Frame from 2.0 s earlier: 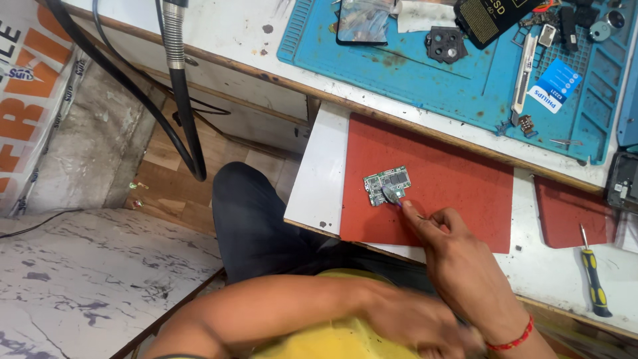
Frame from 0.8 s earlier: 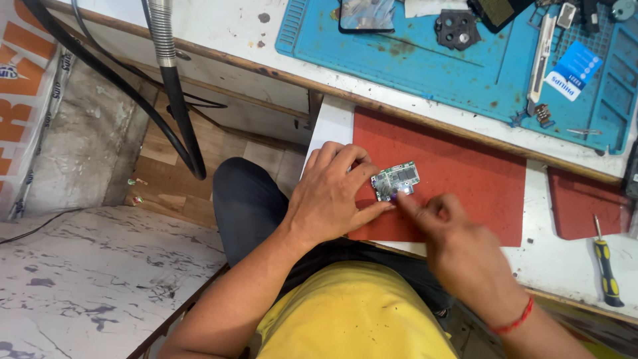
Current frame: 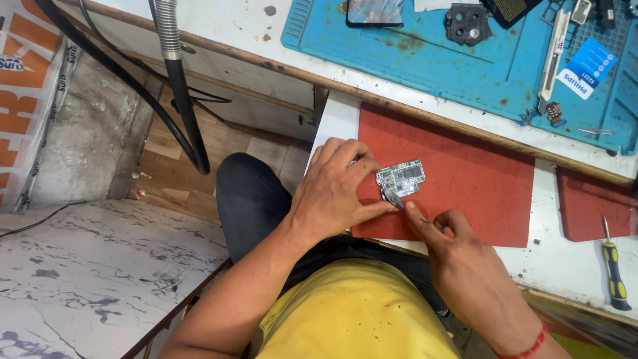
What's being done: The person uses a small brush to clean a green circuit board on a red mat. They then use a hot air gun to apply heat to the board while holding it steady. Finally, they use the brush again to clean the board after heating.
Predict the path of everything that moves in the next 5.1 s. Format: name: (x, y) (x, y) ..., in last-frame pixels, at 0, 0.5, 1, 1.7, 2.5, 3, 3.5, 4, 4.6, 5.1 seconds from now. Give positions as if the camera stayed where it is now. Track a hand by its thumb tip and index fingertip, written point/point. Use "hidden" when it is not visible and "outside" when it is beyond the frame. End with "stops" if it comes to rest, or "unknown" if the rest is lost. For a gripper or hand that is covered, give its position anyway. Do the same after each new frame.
purple and teal toothbrush: (423, 220) (417, 203) (415, 196) (416, 190) (430, 192) (436, 184) (440, 187) (441, 194) (441, 193) (436, 194)
right hand: (438, 245)/(407, 198) (433, 234)/(407, 190) (433, 225)/(406, 180) (435, 221)/(409, 178) (442, 217)/(420, 177) (445, 209)/(423, 167) (454, 211)/(428, 171) (457, 214)/(423, 186) stops

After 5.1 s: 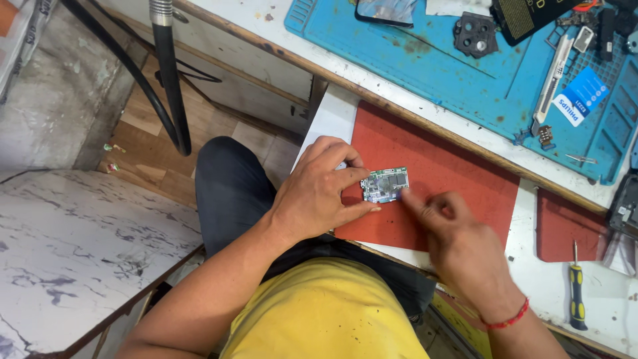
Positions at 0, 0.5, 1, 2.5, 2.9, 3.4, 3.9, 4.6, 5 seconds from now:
purple and teal toothbrush: (418, 204) (409, 206) (412, 210) (407, 202) (390, 216) (398, 223) (399, 221) (412, 212) (404, 207)
left hand: (373, 209)/(369, 178) (372, 212)/(364, 175) (369, 212)/(363, 171) (367, 214)/(358, 172) (364, 213)/(358, 174) (365, 209)/(360, 181) (369, 199)/(373, 151) (364, 209)/(371, 167) (364, 207)/(369, 166)
right hand: (433, 226)/(406, 191) (420, 231)/(398, 192) (426, 237)/(402, 188) (417, 230)/(400, 185) (397, 242)/(378, 195) (404, 251)/(389, 199) (410, 252)/(390, 206) (435, 224)/(385, 202) (432, 247)/(392, 194)

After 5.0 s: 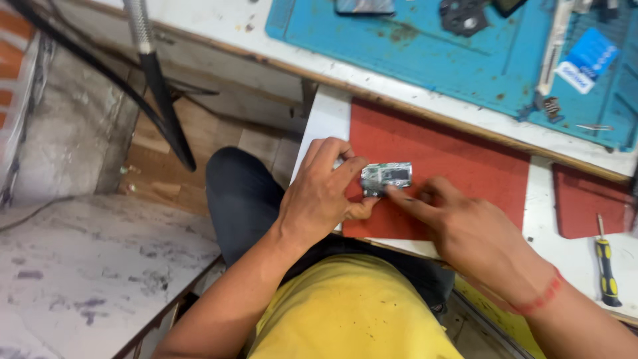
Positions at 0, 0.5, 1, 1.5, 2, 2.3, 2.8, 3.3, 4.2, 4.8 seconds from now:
small green circuit board: (387, 177) (387, 178) (388, 180) (390, 182) (401, 193) (399, 192) (398, 185) stops
purple and teal toothbrush: (407, 197) (395, 199) (407, 195) (431, 187) (433, 174) (436, 181) (413, 212) (409, 211) (415, 211) (421, 212)
left hand: (368, 202)/(366, 162) (368, 203)/(366, 156) (371, 202)/(362, 164) (375, 205)/(367, 167) (373, 205)/(369, 170) (380, 209)/(384, 154) (389, 209)/(377, 173) (381, 211)/(368, 175) (385, 210)/(365, 171) (386, 209)/(365, 170)
right hand: (441, 234)/(393, 186) (408, 219)/(386, 182) (417, 220)/(393, 180) (450, 202)/(407, 177) (455, 186)/(408, 171) (453, 195)/(414, 176) (418, 231)/(403, 192) (420, 235)/(398, 194) (421, 232)/(398, 195) (428, 232)/(409, 195)

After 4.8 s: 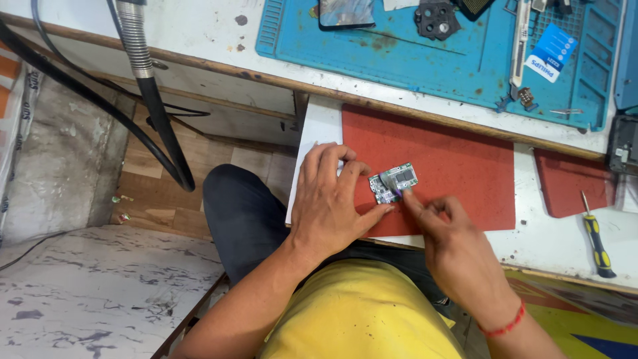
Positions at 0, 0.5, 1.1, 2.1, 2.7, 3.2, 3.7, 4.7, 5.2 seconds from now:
purple and teal toothbrush: (419, 208) (405, 198) (406, 201) (425, 205) (432, 212) (412, 200) (442, 197) (420, 197) (417, 203)
right hand: (427, 228)/(405, 193) (422, 219)/(395, 183) (424, 222)/(397, 186) (438, 228)/(414, 191) (445, 236)/(424, 193) (432, 227)/(405, 185) (452, 220)/(433, 181) (437, 223)/(413, 182) (434, 227)/(405, 190)

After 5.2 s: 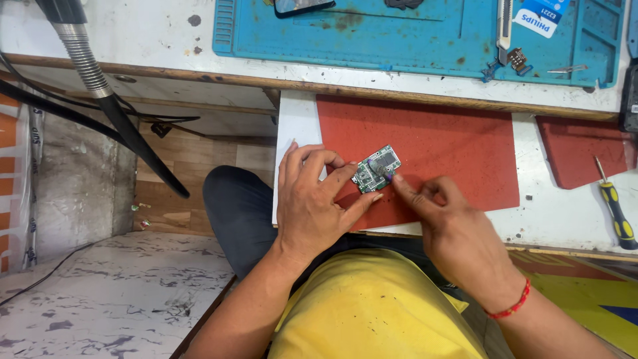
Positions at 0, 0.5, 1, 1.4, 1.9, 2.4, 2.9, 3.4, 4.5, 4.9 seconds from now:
purple and teal toothbrush: (410, 191) (423, 178) (416, 178) (415, 180) (413, 196) (421, 183) (433, 175) (409, 192) (407, 181) (402, 184)
left hand: (375, 199)/(355, 170) (376, 200)/(356, 173) (375, 199)/(356, 172) (371, 204)/(353, 172) (370, 202)/(346, 157) (369, 196)/(353, 167) (369, 198)/(352, 172) (367, 198)/(352, 173) (367, 199)/(349, 173) (368, 196)/(347, 168)
right hand: (431, 215)/(395, 180) (436, 201)/(409, 162) (436, 205)/(407, 164) (433, 208)/(402, 168) (431, 215)/(395, 179) (449, 207)/(407, 173) (454, 196)/(416, 164) (419, 215)/(392, 181) (428, 204)/(394, 171) (421, 208)/(386, 173)

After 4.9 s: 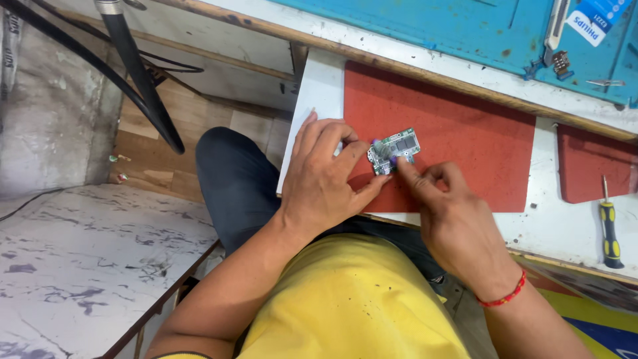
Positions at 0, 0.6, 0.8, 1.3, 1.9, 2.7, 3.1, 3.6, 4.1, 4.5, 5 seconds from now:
purple and teal toothbrush: (415, 176) (415, 176) (415, 175) (415, 189) (429, 169) (442, 162) (500, 152) (507, 145) (555, 172) stops
black hot air gun with hose: outside outside outside outside outside outside outside outside (516, 287) (390, 194) (286, 217)
left hand: (380, 181)/(364, 148) (381, 180)/(368, 143) (381, 179)/(369, 143) (384, 184)/(368, 148) (383, 185)/(366, 151) (384, 185)/(371, 151) (235, 62)/(157, 12) outside (312, 212)/(307, 167) (365, 246)/(337, 193) (326, 155)/(335, 146)
right hand: (429, 202)/(401, 161) (428, 202)/(402, 164) (425, 202)/(397, 158) (426, 215)/(399, 172) (439, 189)/(419, 154) (448, 186)/(431, 144) (511, 170)/(515, 146) (502, 156)/(513, 136) (446, 205)/(535, 157) (376, 188)/(410, 150) (430, 159)/(408, 123)

